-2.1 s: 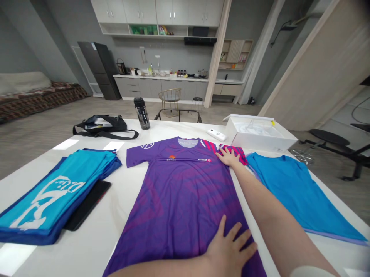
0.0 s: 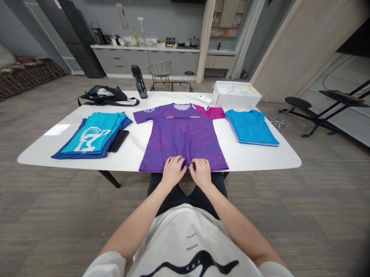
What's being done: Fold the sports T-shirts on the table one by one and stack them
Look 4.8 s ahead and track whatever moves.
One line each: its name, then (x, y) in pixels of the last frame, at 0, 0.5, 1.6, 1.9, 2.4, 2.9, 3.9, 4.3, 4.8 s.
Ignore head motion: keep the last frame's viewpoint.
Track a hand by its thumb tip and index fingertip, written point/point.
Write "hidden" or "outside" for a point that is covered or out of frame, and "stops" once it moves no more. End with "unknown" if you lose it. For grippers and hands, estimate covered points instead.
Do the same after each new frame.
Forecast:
purple sports T-shirt with pink striped sleeve: (183, 134) (183, 134) (183, 134) (183, 134) (183, 135) (183, 135) (181, 141) stops
left hand: (184, 165)/(186, 161) (183, 166)/(185, 159) (158, 168)/(162, 160) (148, 168)/(153, 161) (141, 170)/(145, 161) (139, 172)/(145, 168) (159, 128)/(157, 122) (156, 111)/(153, 109) (150, 112)/(147, 110)
right hand: (193, 164)/(190, 163) (196, 164)/(194, 160) (206, 166)/(205, 158) (212, 167)/(209, 162) (222, 166)/(219, 161) (229, 168)/(226, 166) (210, 132)/(209, 130) (212, 109)/(211, 109) (210, 110)/(214, 109)

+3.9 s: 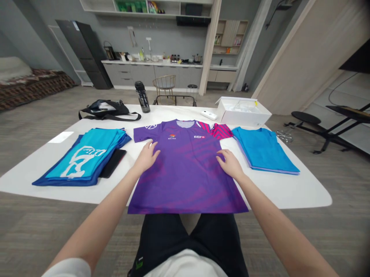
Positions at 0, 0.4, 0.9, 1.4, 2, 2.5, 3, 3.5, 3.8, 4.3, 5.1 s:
left hand: (159, 150)/(158, 143) (157, 127)/(155, 124) (152, 128)/(148, 125) (146, 126)/(142, 124) (173, 124)/(170, 120) (175, 124)/(171, 120) (184, 143)/(180, 136) (191, 172)/(188, 159) (198, 193)/(198, 177) (229, 167)/(232, 166) (222, 163)/(223, 165)
right hand: (218, 157)/(217, 154) (218, 127)/(217, 126) (216, 127)/(220, 125) (217, 126)/(225, 125) (190, 122)/(194, 119) (190, 124)/(194, 121) (190, 141)/(193, 135) (196, 167)/(197, 157) (204, 185)/(203, 172) (227, 128)/(228, 127) (223, 121)/(223, 123)

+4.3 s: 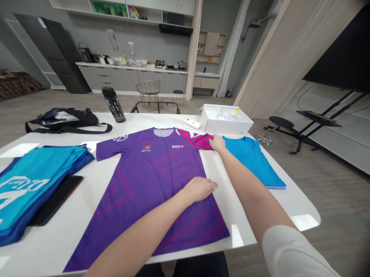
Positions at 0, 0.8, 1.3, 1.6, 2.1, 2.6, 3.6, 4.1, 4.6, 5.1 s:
purple sports T-shirt with pink striped sleeve: (160, 181) (163, 179) (156, 181) (153, 184) (154, 184) (153, 182) (148, 182) (146, 186) (144, 191) (140, 188)
left hand: (212, 190)/(216, 188) (205, 184)/(206, 187) (167, 191)/(176, 177) (153, 203)/(163, 185) (158, 203)/(162, 180) (160, 210)/(164, 190) (163, 241)/(166, 205) (165, 240)/(166, 234) (155, 257)/(159, 251) (170, 237)/(173, 214)
right hand: (210, 139)/(211, 138) (206, 131)/(206, 133) (168, 118)/(169, 116) (154, 127)/(158, 125) (164, 138)/(164, 136) (163, 144)/(164, 138) (178, 246)/(177, 226) (188, 252)/(177, 245) (187, 265)/(180, 258) (176, 236)/(170, 225)

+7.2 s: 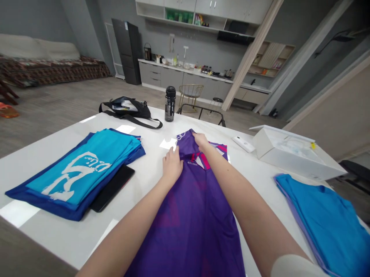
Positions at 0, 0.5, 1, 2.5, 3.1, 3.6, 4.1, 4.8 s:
purple sports T-shirt with pink striped sleeve: (194, 200) (199, 211) (199, 210) (220, 248) (227, 253) (225, 257) (229, 261) (229, 261)
left hand: (181, 160)/(179, 147) (166, 196)/(165, 195) (153, 224)/(155, 218) outside outside outside outside outside
right hand: (191, 133)/(190, 135) (204, 135)/(201, 139) (206, 140)/(203, 142) outside/(206, 261) outside outside outside outside

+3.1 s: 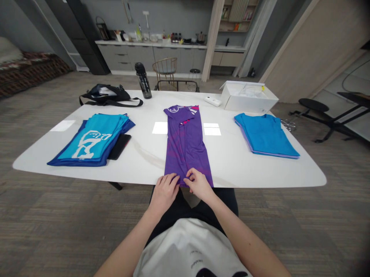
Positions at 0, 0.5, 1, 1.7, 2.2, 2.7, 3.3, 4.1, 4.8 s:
purple sports T-shirt with pink striped sleeve: (186, 142) (185, 143) (187, 144) (187, 144) (187, 144) (187, 144) (188, 144) (187, 127) (185, 127)
left hand: (177, 184)/(180, 177) (164, 189)/(172, 184) (174, 189)/(183, 176) (169, 189)/(186, 181) (164, 191)/(184, 187) (174, 189)/(186, 187) (182, 170)/(191, 174) (176, 100)/(181, 99) (182, 109)/(183, 105)
right hand: (184, 179)/(188, 177) (180, 184)/(181, 185) (191, 189)/(182, 176) (211, 193)/(196, 183) (215, 191)/(200, 186) (215, 190)/(197, 184) (213, 176)/(205, 174) (196, 104)/(190, 106) (189, 109)/(189, 105)

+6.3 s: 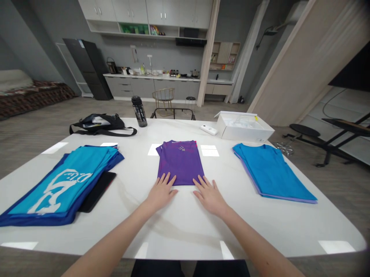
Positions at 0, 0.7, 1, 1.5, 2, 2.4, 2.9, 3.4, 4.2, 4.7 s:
purple sports T-shirt with pink striped sleeve: (180, 162) (181, 166) (181, 167) (182, 159) (216, 154) (304, 181) (291, 176) (267, 174) (270, 169) (270, 169)
left hand: (177, 189)/(175, 176) (168, 144)/(161, 144) (170, 145)/(166, 146) (174, 137)/(174, 137) (200, 128)/(200, 127) (295, 138)/(279, 132) (274, 145)/(271, 145) (245, 147)/(244, 145) (264, 194)/(265, 187) (178, 178)/(181, 177)
right hand: (194, 192)/(193, 180) (189, 144)/(197, 145) (189, 146)/(194, 145) (194, 139)/(193, 138) (251, 129)/(241, 128) outside/(357, 138) (303, 146)/(299, 147) (269, 148)/(272, 149) (269, 175)/(270, 167) (182, 171)/(182, 174)

